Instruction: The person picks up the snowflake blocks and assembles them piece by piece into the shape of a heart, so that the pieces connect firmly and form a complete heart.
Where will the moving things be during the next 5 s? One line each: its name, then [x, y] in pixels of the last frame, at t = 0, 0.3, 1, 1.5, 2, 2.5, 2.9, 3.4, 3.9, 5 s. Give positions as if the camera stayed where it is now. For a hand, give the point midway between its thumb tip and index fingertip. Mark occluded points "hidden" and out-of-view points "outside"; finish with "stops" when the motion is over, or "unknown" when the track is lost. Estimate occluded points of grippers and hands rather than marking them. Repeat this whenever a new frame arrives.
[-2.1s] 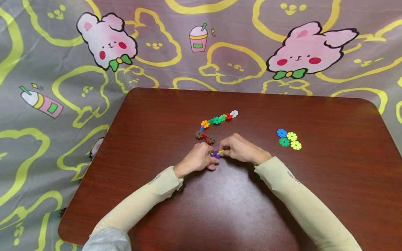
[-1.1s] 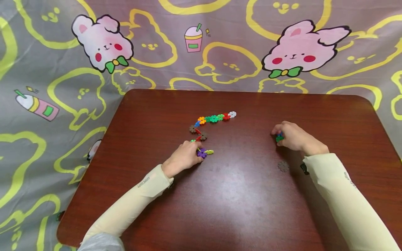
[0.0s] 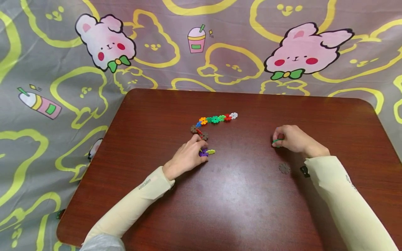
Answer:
green snowflake block: [276, 141] [248, 146] [221, 150] [219, 151] [217, 152] [218, 152] [217, 153] [215, 153] [211, 149] [211, 150]
blue snowflake block: [281, 132] [281, 132] [281, 132] [281, 132] [281, 132] [281, 132] [281, 132] [281, 132] [279, 128] [256, 135]
right hand: [274, 144] [248, 145] [221, 149] [219, 149] [217, 149] [218, 149] [217, 149] [230, 142] [278, 128] [255, 136]

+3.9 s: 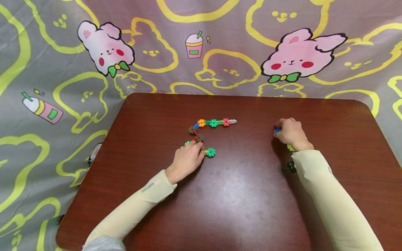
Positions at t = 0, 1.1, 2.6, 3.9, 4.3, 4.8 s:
blue snowflake block: [277, 130] [254, 137] [217, 151] stops
left hand: [203, 153] [206, 155] [206, 157] [207, 158] stops
right hand: [276, 130] [253, 138] [218, 152] [216, 153] [216, 153] [234, 144]

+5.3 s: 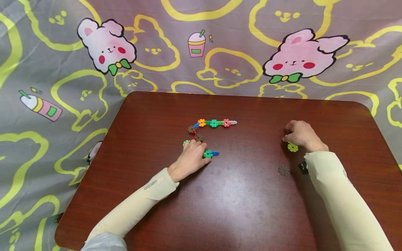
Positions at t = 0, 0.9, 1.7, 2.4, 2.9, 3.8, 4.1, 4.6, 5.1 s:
yellow snowflake block: [289, 138] [289, 136] [250, 145] [224, 153] stops
right hand: [285, 134] [287, 138] [250, 144] [224, 152] [223, 153] [222, 153] [233, 146] [277, 141] [290, 145]

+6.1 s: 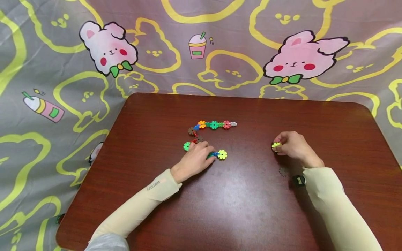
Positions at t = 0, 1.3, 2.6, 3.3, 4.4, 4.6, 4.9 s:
yellow snowflake block: [276, 146] [230, 153] [228, 153] stops
right hand: [275, 148] [229, 155] [226, 154] [269, 157] [287, 173] [287, 173] [284, 167]

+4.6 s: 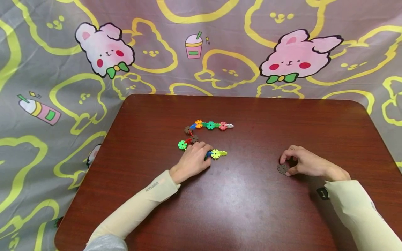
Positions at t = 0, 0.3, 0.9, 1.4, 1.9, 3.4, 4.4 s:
brown snowflake block: [283, 168] [280, 163] [247, 155] [232, 153] [231, 154] [228, 155] [226, 157]
left hand: [210, 154] [215, 155] [218, 155] [218, 155] [218, 156] [221, 154] [218, 157]
right hand: [285, 171] [281, 165] [251, 154] [233, 152] [234, 152] [230, 153] [229, 132]

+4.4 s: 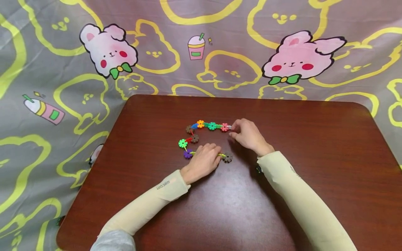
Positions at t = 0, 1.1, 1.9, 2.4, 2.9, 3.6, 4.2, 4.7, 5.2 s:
multicolored snowflake block chain: [192, 132] [200, 129] [210, 127] [210, 128] [212, 128] [215, 127] [216, 128] stops
yellow snowflake block: [222, 155] [220, 156] [216, 159] stops
brown snowflake block: [227, 158] [225, 159] [220, 164] stops
left hand: [219, 158] [214, 156] [211, 157] [217, 162] stops
right hand: [231, 133] [224, 139] [228, 152] [223, 154] stops

